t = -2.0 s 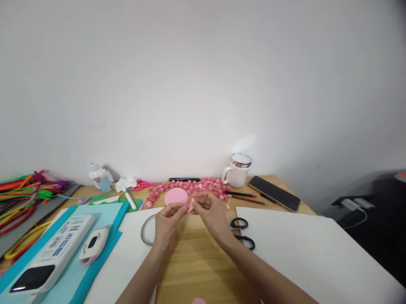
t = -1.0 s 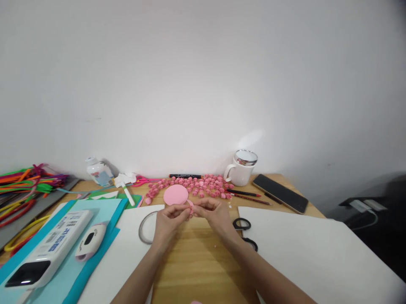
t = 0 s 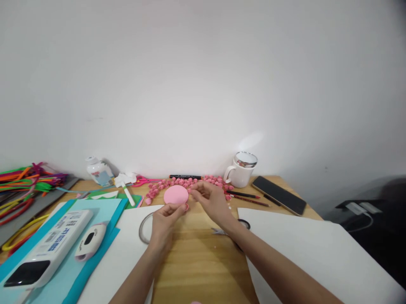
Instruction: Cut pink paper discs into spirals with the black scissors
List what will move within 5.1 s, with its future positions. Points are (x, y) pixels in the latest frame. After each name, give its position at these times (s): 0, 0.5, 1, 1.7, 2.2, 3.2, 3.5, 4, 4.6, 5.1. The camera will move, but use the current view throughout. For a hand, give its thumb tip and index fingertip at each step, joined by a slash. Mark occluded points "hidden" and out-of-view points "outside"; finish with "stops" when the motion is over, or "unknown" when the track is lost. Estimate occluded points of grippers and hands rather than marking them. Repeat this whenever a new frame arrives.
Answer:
thin roll of tape: (151, 228) (151, 228) (151, 228) (151, 228) (151, 228) (151, 228) (151, 228) (151, 228) (177, 221) (178, 221)
small rolled pink paper rose: (188, 203) (183, 209) (184, 209) (187, 210) (187, 209) (185, 209) (186, 207) (172, 199) (175, 200) (173, 203)
left hand: (187, 207)/(185, 209) (183, 205)/(181, 204) (185, 206)/(184, 203) (188, 209)/(186, 208) (188, 209)/(186, 207) (187, 208)/(186, 207) (187, 206)/(188, 203) (172, 200)/(171, 196) (176, 204)/(176, 198) (176, 205)/(174, 198)
right hand: (190, 198)/(189, 198) (182, 210)/(186, 211) (184, 209)/(184, 207) (187, 211)/(187, 213) (188, 209)/(188, 212) (185, 211)/(185, 214) (187, 208)/(185, 212) (179, 215)/(176, 210) (183, 224)/(174, 220) (193, 232)/(180, 209)

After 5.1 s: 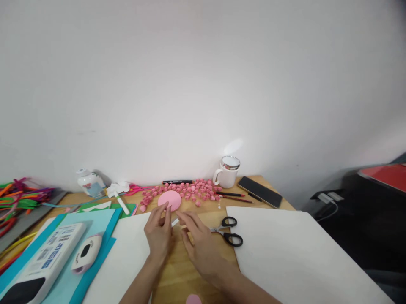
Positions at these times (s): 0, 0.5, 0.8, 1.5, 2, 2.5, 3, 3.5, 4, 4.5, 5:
black-handled scissors: (226, 231) (222, 231) (213, 223) (188, 233) (202, 215) (237, 232) (239, 225) stops
thin roll of tape: (174, 224) (175, 220) (173, 220) (171, 220) (173, 221) (182, 229) stops
small rolled pink paper rose: (169, 208) (167, 207) (164, 206) (163, 207) (166, 206) (187, 219) (185, 215) (189, 217) (189, 218) (191, 219) (191, 223)
left hand: (172, 209)/(169, 203) (171, 208)/(168, 204) (166, 207)/(164, 202) (165, 207)/(164, 204) (168, 208)/(167, 203) (187, 220)/(191, 219) (187, 215)/(188, 215) (190, 217)/(190, 214) (190, 219)/(190, 217) (192, 221)/(193, 219) (193, 223)/(195, 221)
right hand: (188, 232)/(176, 212) (234, 234)/(219, 230) (215, 227)/(207, 211) (183, 241)/(186, 237) (204, 220)/(202, 216) (235, 223)/(229, 223) (224, 224)/(223, 228) (191, 218)/(194, 224) (193, 220)/(195, 225) (194, 218)/(197, 225) (194, 224)/(195, 228)

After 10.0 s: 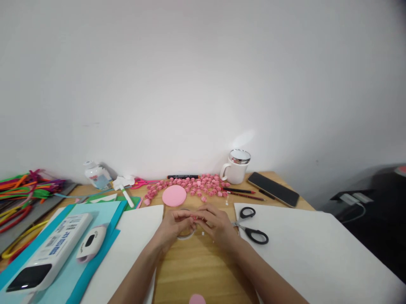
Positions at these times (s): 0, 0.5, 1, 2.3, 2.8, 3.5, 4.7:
black-handled scissors: (247, 225) (247, 225) (247, 225) (247, 225) (247, 225) (247, 225) (255, 241)
thin roll of tape: (184, 225) (184, 225) (184, 225) (172, 239) (126, 270) stops
small rolled pink paper rose: (193, 221) (174, 204) hidden hidden hidden hidden hidden
pink paper disc: (174, 196) (174, 196) (174, 196) (176, 198) (175, 198) hidden (189, 243)
left hand: (196, 219)/(200, 219) (177, 206)/(176, 203) unknown
right hand: (198, 220)/(191, 217) (200, 217)/(195, 213) (203, 213)/(197, 212) (175, 256)/(173, 257) outside outside (253, 247)/(249, 228)

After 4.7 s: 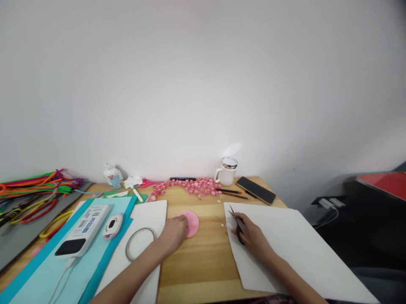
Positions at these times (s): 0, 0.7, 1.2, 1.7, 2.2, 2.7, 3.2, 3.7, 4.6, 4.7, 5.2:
black-handled scissors: (238, 225) (269, 266) (204, 215) (210, 202) (203, 211) (205, 213) stops
pink paper disc: (189, 223) (191, 211) (175, 212) (195, 200) (188, 189) (191, 193) stops
left hand: (184, 231)/(187, 233) (186, 208)/(184, 212) (168, 215)/(168, 221) (192, 202)/(190, 204) (192, 195)/(195, 200) (197, 201)/(195, 211) stops
right hand: (236, 229)/(234, 216) (264, 267)/(256, 253) (195, 218)/(199, 209) (202, 203)/(206, 198) (196, 215)/(196, 207) (196, 218)/(198, 213) stops

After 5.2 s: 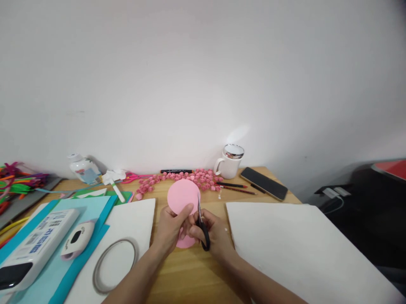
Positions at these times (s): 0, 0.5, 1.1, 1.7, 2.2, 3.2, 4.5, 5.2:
left hand: (192, 205)/(190, 222) (195, 209)/(188, 224) (195, 208)/(186, 226) (194, 206)/(189, 225) (194, 208)/(188, 227) (193, 206)/(188, 225) (191, 203)/(186, 222) (193, 207)/(183, 228)

